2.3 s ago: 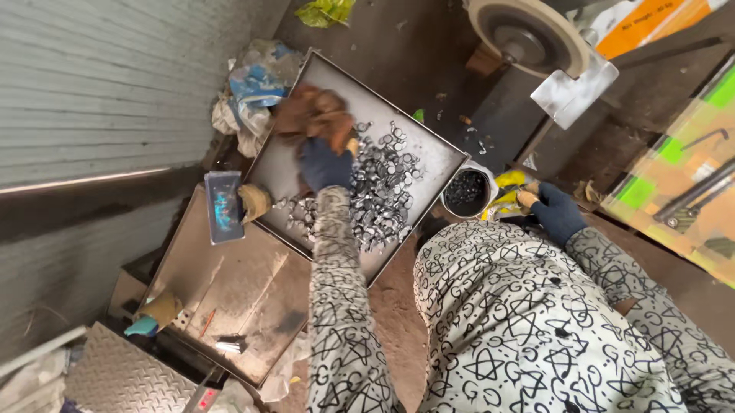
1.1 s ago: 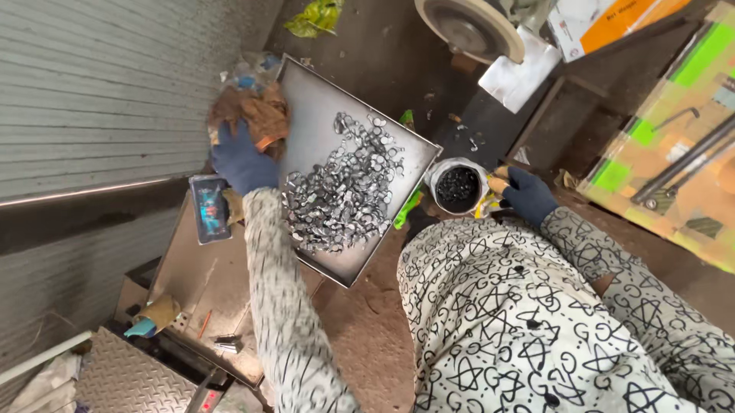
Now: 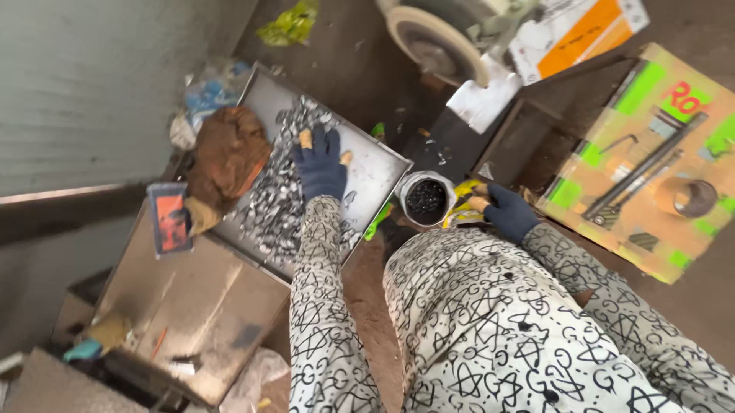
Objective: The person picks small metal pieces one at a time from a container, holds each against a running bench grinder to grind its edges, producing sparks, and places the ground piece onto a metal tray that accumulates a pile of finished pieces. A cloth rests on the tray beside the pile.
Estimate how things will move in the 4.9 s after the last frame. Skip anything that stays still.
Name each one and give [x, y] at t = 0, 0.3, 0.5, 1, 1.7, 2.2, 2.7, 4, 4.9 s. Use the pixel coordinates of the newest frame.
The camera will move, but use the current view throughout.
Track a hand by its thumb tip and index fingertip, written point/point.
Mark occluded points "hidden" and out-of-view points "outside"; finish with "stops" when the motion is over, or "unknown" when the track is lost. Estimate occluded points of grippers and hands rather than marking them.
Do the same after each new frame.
small metal piece: hidden hidden hidden [336, 167] [480, 99] [479, 94] [475, 95] hidden hidden
small metal piece: hidden hidden hidden hidden hidden hidden hidden [401, 176] [478, 96]
left hand: [354, 154]/[341, 127] [364, 228]/[359, 204] [359, 195]/[348, 174] [369, 174]/[369, 150] [462, 110]/[456, 87] [454, 109]/[448, 86] [461, 115]/[461, 90] [399, 184]/[394, 152] [447, 115]/[444, 99]
right hand: [473, 201]/[476, 190] [494, 187]/[494, 180] [494, 186]/[497, 177] [475, 195]/[476, 181] [484, 116]/[490, 92] [485, 111]/[493, 91] [492, 102]/[486, 81] [450, 205]/[451, 174] [483, 113]/[488, 92]

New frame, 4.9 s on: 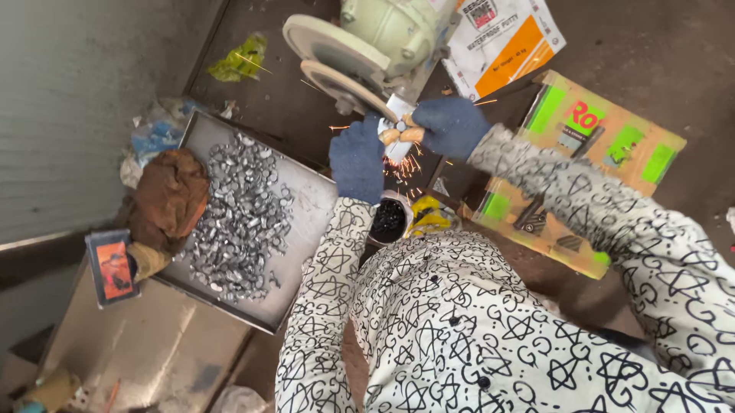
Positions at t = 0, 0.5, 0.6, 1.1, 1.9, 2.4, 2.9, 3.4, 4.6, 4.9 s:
small metal piece: [401, 126] [435, 131] [415, 189] hidden hidden hidden hidden hidden hidden hidden
small metal piece: hidden hidden hidden [355, 196] [402, 128] [398, 126] hidden hidden hidden hidden
small metal piece: hidden hidden hidden hidden hidden hidden hidden [398, 163] [398, 126] [416, 206]
left hand: [378, 144]/[373, 130] [411, 170]/[401, 152] [389, 188]/[371, 165] [349, 199]/[346, 184] [380, 142]/[377, 131] [393, 150]/[384, 130] [294, 203]/[293, 187] [393, 168]/[376, 130] [396, 150]/[396, 131] [367, 210]/[358, 179]
right hand: [405, 142]/[408, 123] [432, 131]/[431, 125] [420, 174]/[412, 181] [374, 217]/[372, 192] [404, 143]/[411, 126] [410, 128]/[400, 113] [394, 227]/[389, 224] [397, 182]/[400, 155] [412, 127]/[405, 109] [416, 184]/[406, 192]

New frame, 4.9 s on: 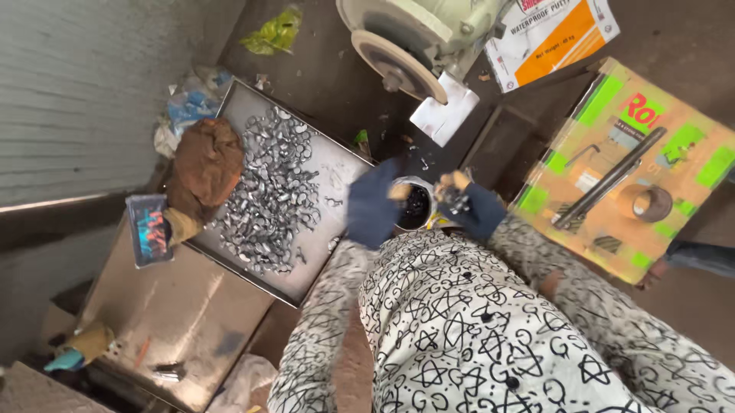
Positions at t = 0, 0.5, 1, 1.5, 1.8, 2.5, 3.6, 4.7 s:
small metal piece: hidden [425, 148] [446, 108] [478, 104] hidden hidden hidden hidden
small metal piece: hidden hidden hidden hidden hidden [448, 106] [425, 207] hidden
left hand: [401, 193]/[394, 160] [418, 160]/[414, 134] [419, 125]/[418, 103] [439, 151]/[438, 130] [333, 165]/[324, 146] [430, 114]/[424, 100] [315, 181]/[304, 175] [424, 122]/[418, 107]
right hand: [453, 170]/[440, 177] [427, 174]/[432, 151] [448, 123]/[457, 107] [467, 122]/[469, 112] [433, 196]/[420, 196] [453, 123]/[462, 106] [425, 194]/[423, 202] [448, 125]/[455, 105]

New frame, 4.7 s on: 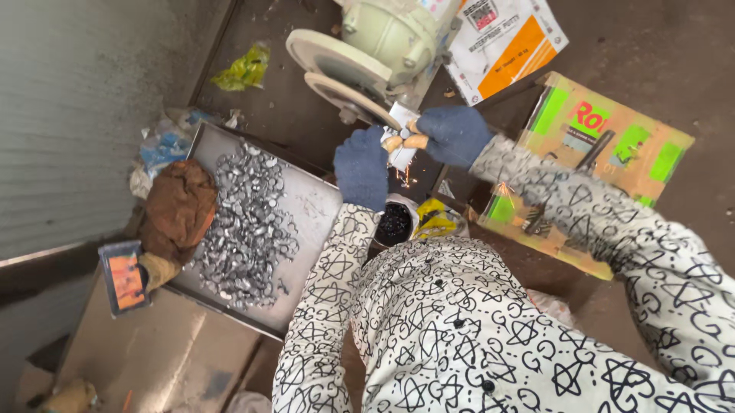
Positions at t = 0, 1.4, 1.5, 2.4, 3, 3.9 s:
small metal piece: hidden [403, 160] [406, 153] [403, 134] [402, 135] hidden
left hand: [386, 147]/[378, 134] [386, 159]/[378, 145] [394, 156]/[387, 140] [389, 148]/[382, 131] [394, 157]/[386, 142] [295, 174]/[290, 151]
right hand: [407, 149]/[412, 129] [401, 170]/[406, 166] [407, 165]/[410, 157] [412, 145]/[411, 128] [420, 136]/[414, 124] [390, 238]/[405, 228]

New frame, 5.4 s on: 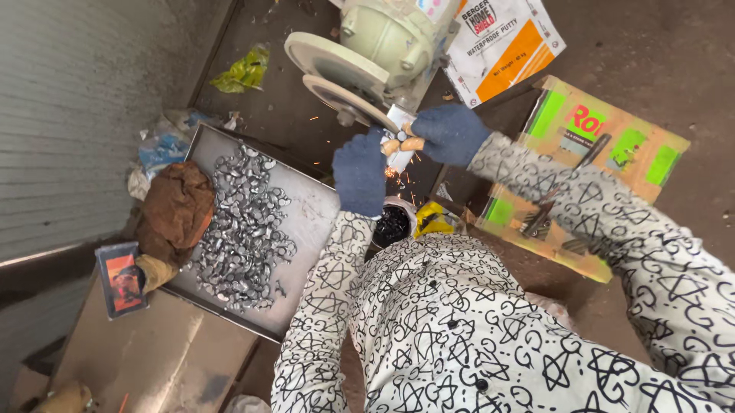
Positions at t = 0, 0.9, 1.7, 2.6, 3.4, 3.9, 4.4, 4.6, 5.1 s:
small metal piece: [401, 135] [376, 225] hidden hidden hidden hidden hidden hidden hidden
small metal piece: hidden hidden [395, 150] [401, 135] hidden hidden hidden hidden hidden
small metal piece: hidden hidden hidden hidden [363, 189] [403, 133] [400, 135] [425, 122] hidden
left hand: [382, 146]/[376, 137] [294, 199]/[294, 187] [386, 163]/[376, 141] [397, 159]/[394, 140] [371, 191]/[364, 178] [393, 140]/[378, 139] [389, 154]/[386, 130] [399, 163]/[401, 154] [322, 208]/[319, 191]
right hand: [405, 151]/[411, 134] [382, 222]/[376, 225] [406, 163]/[406, 144] [413, 143]/[409, 126] [375, 215]/[380, 188] [405, 147]/[413, 129] [418, 134]/[402, 124] [432, 131]/[432, 112] [384, 228]/[382, 230]

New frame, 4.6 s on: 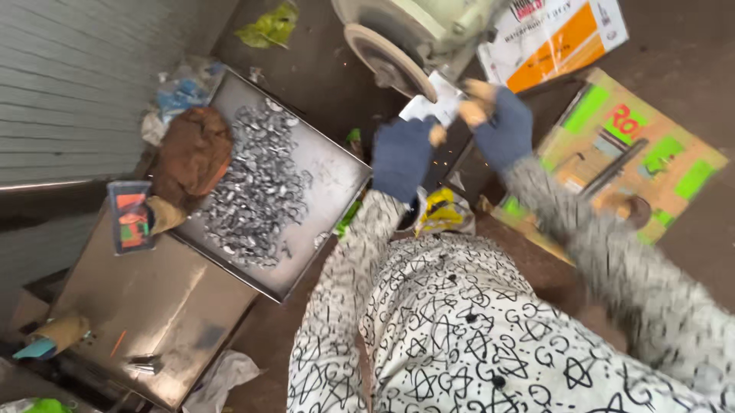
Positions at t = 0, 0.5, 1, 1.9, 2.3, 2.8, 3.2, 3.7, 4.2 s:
small metal piece: hidden hidden [435, 120] [432, 111] [461, 148] hidden hidden hidden hidden
small metal piece: hidden hidden hidden hidden hidden [305, 136] [413, 147] [437, 107] [432, 109]
left hand: [428, 138]/[431, 128] [340, 175]/[339, 157] [434, 134]/[426, 103] [418, 129]/[417, 112] [428, 153]/[423, 140] [301, 133]/[293, 116] [409, 157]/[410, 130] [418, 115]/[409, 109] [415, 128]/[417, 110]
right hand: [469, 107]/[472, 87] [401, 204]/[397, 206] [459, 136]/[466, 112] [449, 117]/[441, 101] [476, 128]/[460, 135] [401, 204]/[408, 187] [423, 173]/[420, 155] [438, 122]/[450, 104] [443, 115]/[439, 97]

